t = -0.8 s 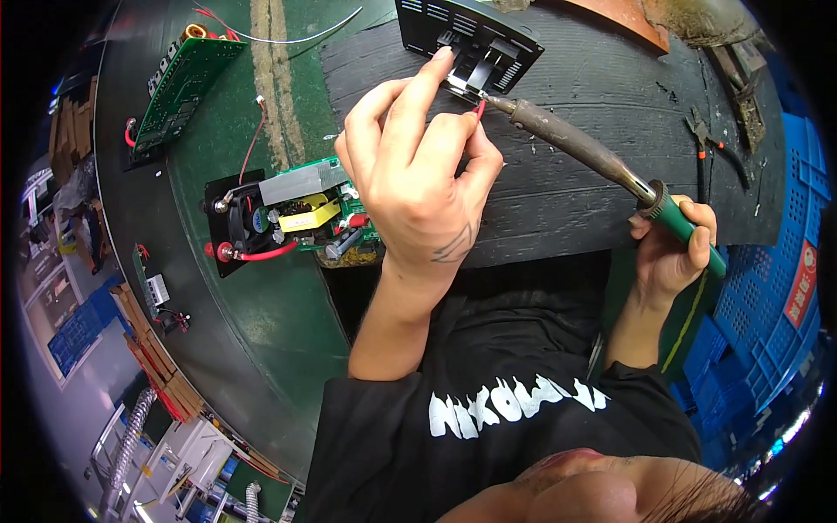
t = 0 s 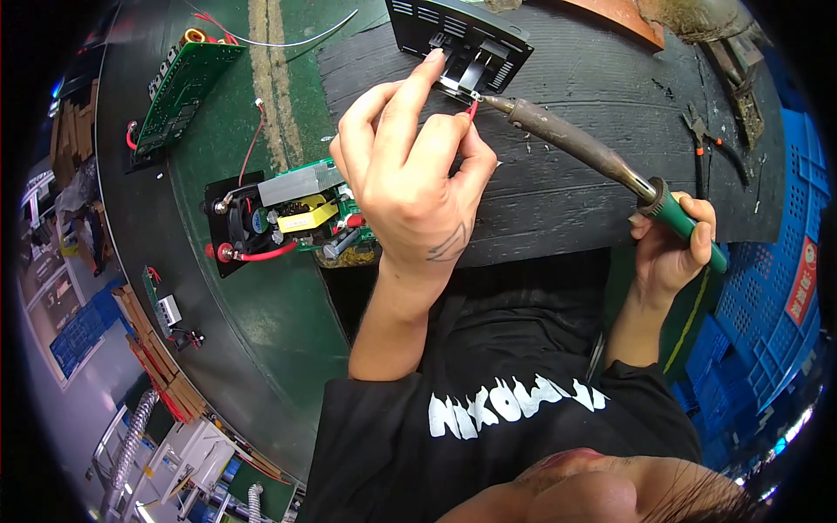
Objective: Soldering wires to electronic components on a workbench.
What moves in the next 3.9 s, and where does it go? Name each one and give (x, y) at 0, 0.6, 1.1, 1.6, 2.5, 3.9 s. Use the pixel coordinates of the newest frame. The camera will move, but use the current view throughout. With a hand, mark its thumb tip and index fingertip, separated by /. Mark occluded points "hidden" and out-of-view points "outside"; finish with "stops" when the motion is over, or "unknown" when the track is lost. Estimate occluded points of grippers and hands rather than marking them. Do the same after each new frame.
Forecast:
soldering iron with green handle: (612, 167) (610, 166) (618, 163) (619, 162) (632, 157) (683, 91)
black vented socket panel: (460, 39) (461, 38) (462, 37) (452, 36) (461, 29) (230, 292)
green circuit board with fan and yellow transformer: (309, 213) (309, 213) (309, 213) (309, 213) (299, 228) (221, 426)
green circuit board with fan and red wires: (166, 311) (166, 311) (166, 311) (166, 311) (166, 311) (211, 367)
left hand: (466, 134)/(464, 120) (469, 133)/(467, 120) (465, 130)/(464, 122) (463, 132)/(460, 123) (427, 127)/(417, 118) (218, 367)/(194, 369)
right hand: (708, 234)/(683, 196) (702, 230)/(680, 191) (713, 231)/(684, 191) (714, 234)/(686, 194) (717, 227)/(691, 186) (734, 149)/(714, 124)

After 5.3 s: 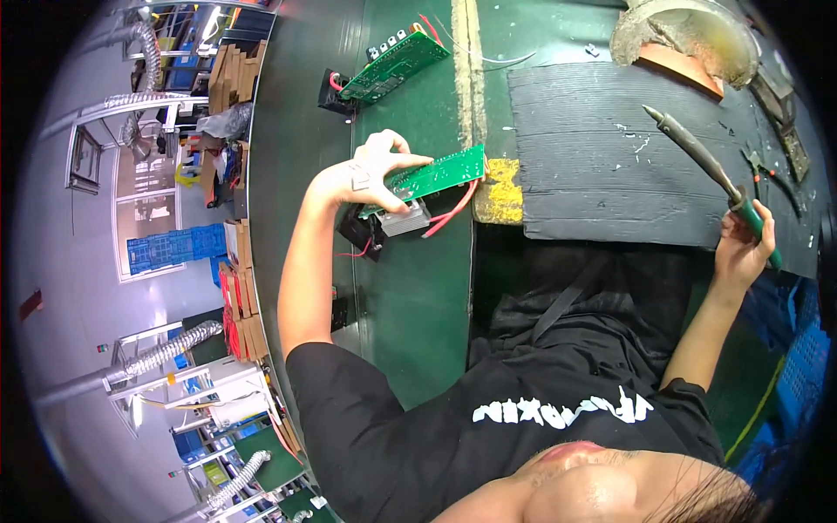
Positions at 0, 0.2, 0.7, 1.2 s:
green circuit board with fan and red wires: (418, 187) (410, 174) (413, 133) (419, 116)
left hand: (398, 216)/(425, 165) (387, 186)/(416, 146) (387, 125)/(395, 116) (471, 125)/(451, 132)

